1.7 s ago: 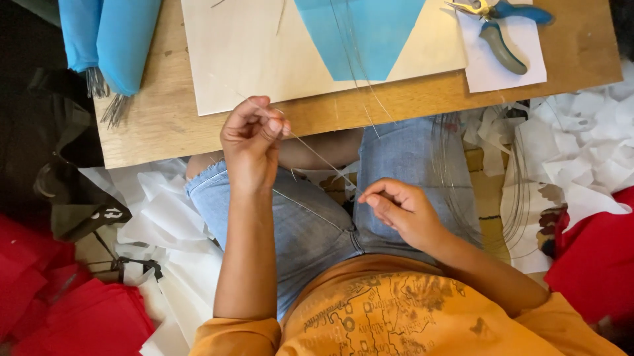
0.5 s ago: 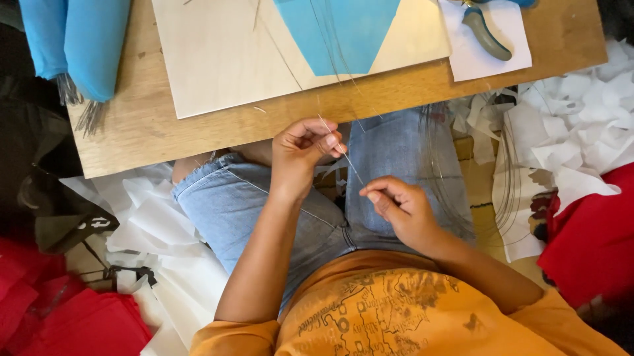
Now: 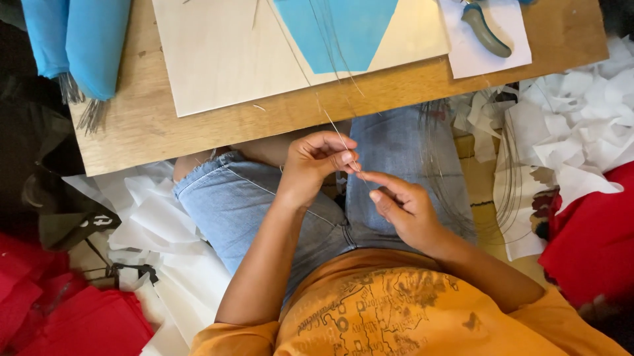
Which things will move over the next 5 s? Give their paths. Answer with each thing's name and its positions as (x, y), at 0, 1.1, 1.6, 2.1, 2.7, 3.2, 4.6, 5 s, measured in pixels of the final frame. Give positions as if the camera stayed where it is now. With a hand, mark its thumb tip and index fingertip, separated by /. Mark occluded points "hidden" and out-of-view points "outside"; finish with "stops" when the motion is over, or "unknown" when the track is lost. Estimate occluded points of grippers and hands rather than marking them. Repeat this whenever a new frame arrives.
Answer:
bunch of thin wire strands: (337, 133) (290, 113) (279, 111) (303, 125) (322, 123) (317, 93) (292, 87) (284, 87)
left hand: (352, 155)/(352, 143) (273, 100)/(275, 90) (246, 87)/(247, 77) (290, 110)/(290, 100) (329, 131)/(325, 113) (325, 100)/(324, 73) (310, 106)/(315, 110) (299, 106)/(308, 110)
right hand: (374, 194)/(362, 178) (402, 230)/(387, 217) (375, 202)/(356, 197) (375, 186)/(360, 185) (365, 193)/(353, 170) (417, 150)/(397, 140) (376, 141)/(364, 137) (357, 160)/(353, 159)

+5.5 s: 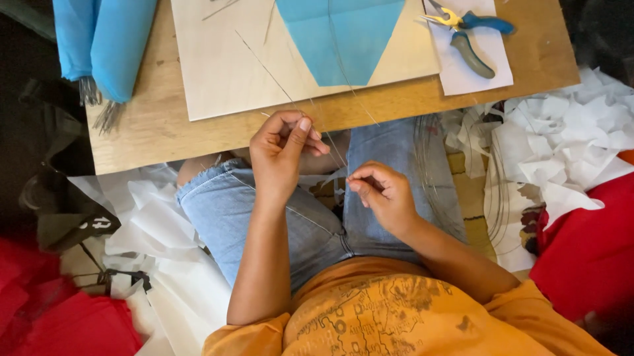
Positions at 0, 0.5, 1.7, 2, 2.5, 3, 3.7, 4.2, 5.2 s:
bunch of thin wire strands: (302, 114) (288, 116) (297, 109) (300, 111) (296, 111) (299, 117) (300, 119) (307, 119) (309, 140)
left hand: (304, 122)/(311, 124) (284, 115)/(290, 116) (293, 118)/(294, 107) (296, 113)/(301, 103) (296, 115)/(298, 102) (298, 119)/(303, 110) (298, 120)/(303, 113) (302, 118)/(308, 113) (302, 129)/(304, 121)
right hand: (352, 183)/(353, 183) (346, 196)/(344, 187) (368, 197)/(361, 186) (373, 199)/(365, 188) (375, 203)/(365, 192) (372, 198)/(364, 193) (372, 202)/(363, 197) (352, 191)/(348, 171) (328, 166)/(323, 161)

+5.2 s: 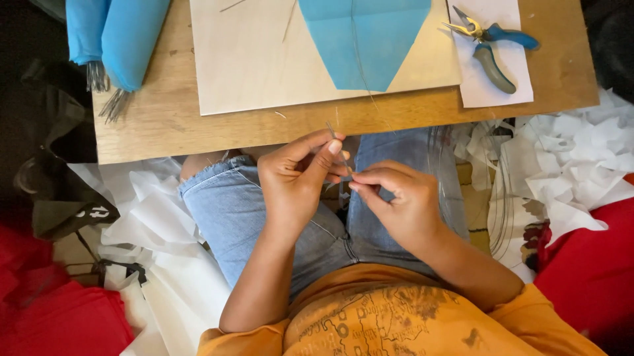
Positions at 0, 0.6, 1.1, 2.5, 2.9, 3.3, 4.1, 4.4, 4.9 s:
bunch of thin wire strands: (340, 153) (359, 142) (363, 129) (375, 158) (357, 120) (357, 120) (323, 126) (324, 121) (330, 116)
left hand: (334, 142)/(337, 133) (349, 155)/(348, 139) (380, 184)/(380, 176) (378, 179)/(374, 163) (401, 191)/(399, 186) (400, 192)/(399, 183) (372, 166)/(369, 161) (376, 168)/(372, 159) (376, 165)/(373, 157)
right hand: (355, 181)/(352, 176) (367, 171)/(366, 160) (371, 152)/(371, 138) (386, 171)/(384, 159) (385, 168)/(384, 156) (388, 167)/(386, 156) (400, 190)/(403, 189) (405, 195)/(404, 197) (402, 202)/(404, 198)

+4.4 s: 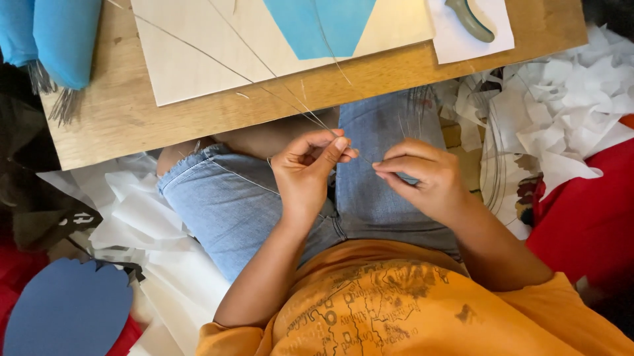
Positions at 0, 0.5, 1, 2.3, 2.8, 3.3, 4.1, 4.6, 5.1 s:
blue-handled pliers: (464, 10) (464, 10) (464, 10) hidden hidden hidden (476, 211) (398, 194) (395, 194)
bunch of thin wire strands: (282, 97) (290, 90) (292, 92) (328, 211) (330, 202) (318, 200) (328, 192) stops
left hand: (346, 142)/(340, 133) (345, 139)/(342, 131) (342, 140)/(337, 132) (347, 227)/(354, 226) (355, 228)/(365, 218) (350, 224)/(360, 215) (366, 206)/(378, 206) (379, 203)/(388, 193) (382, 204)/(393, 194)
right hand: (379, 167)/(378, 170) (379, 175)/(380, 171) (371, 173)/(373, 167) (367, 221)/(372, 217) (410, 155)/(388, 146) unknown

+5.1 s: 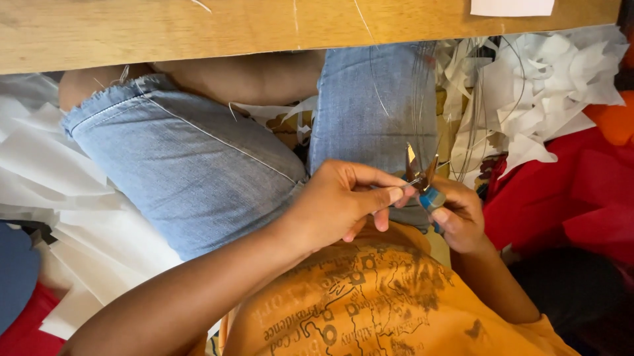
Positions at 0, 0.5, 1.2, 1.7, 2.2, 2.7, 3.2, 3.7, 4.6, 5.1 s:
blue-handled pliers: (426, 190) (425, 188) (403, 180) (402, 175) (411, 181) (442, 201) (548, 263) outside outside outside
bunch of thin wire strands: (362, 190) (360, 190) (349, 187) (342, 187) outside outside stops
coil of thin wire: (451, 111) (451, 111) (451, 111) (451, 111) (451, 111) (451, 111) (478, 130) (461, 143) (459, 134) (480, 128)
left hand: (395, 195)/(406, 181) (392, 192)/(403, 180) (372, 184)/(380, 172) (365, 180)/(378, 169) (353, 24)/(343, 23) (394, 103)/(475, 107) (487, 160)/(505, 153) (445, 148)/(453, 145) (431, 153)/(435, 152) (397, 110)/(397, 101)
right hand: (429, 213)/(428, 223) (427, 212)/(427, 216) (374, 193)/(384, 184) (366, 196)/(369, 192) (364, 195)/(368, 190) (378, 208)/(379, 193) (465, 251)/(450, 224) outside (423, 85)/(436, 101) (438, 136)/(444, 122)

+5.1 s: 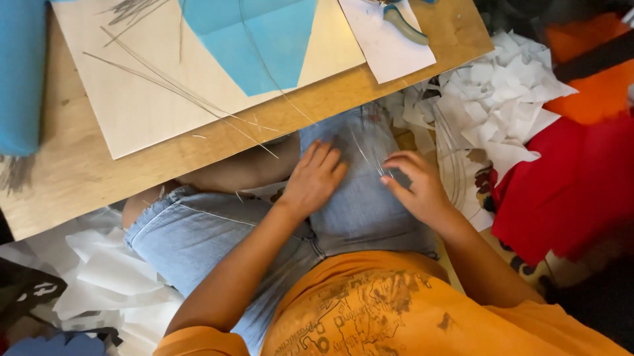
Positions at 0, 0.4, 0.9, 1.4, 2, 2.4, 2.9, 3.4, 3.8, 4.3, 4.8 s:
thin wire strands: hidden hidden (285, 215) (279, 229) (258, 227) (250, 218) (242, 216) (237, 213) (205, 166) (247, 161) (242, 163)
coil of thin wire: (411, 163) (413, 164) (421, 150) (405, 156) stops
left hand: (344, 170)/(341, 164) (351, 177)/(346, 177) (326, 234)/(320, 242) (329, 241)/(318, 244) (291, 239)/(276, 246) (321, 227)/(312, 236) (308, 226)/(296, 234) (276, 212)/(267, 219) (234, 164)/(223, 157) (276, 178)/(272, 167) (261, 177)/(261, 167)
right hand: (381, 179)/(381, 167) (374, 185)/(385, 173) (406, 163)/(386, 141) (348, 247)/(353, 242) (416, 249)/(408, 245) (364, 221)/(353, 230) (345, 231)/(334, 232) (329, 217)/(316, 227) (324, 202)/(303, 202) (299, 200)/(279, 203) (293, 202)/(271, 198)

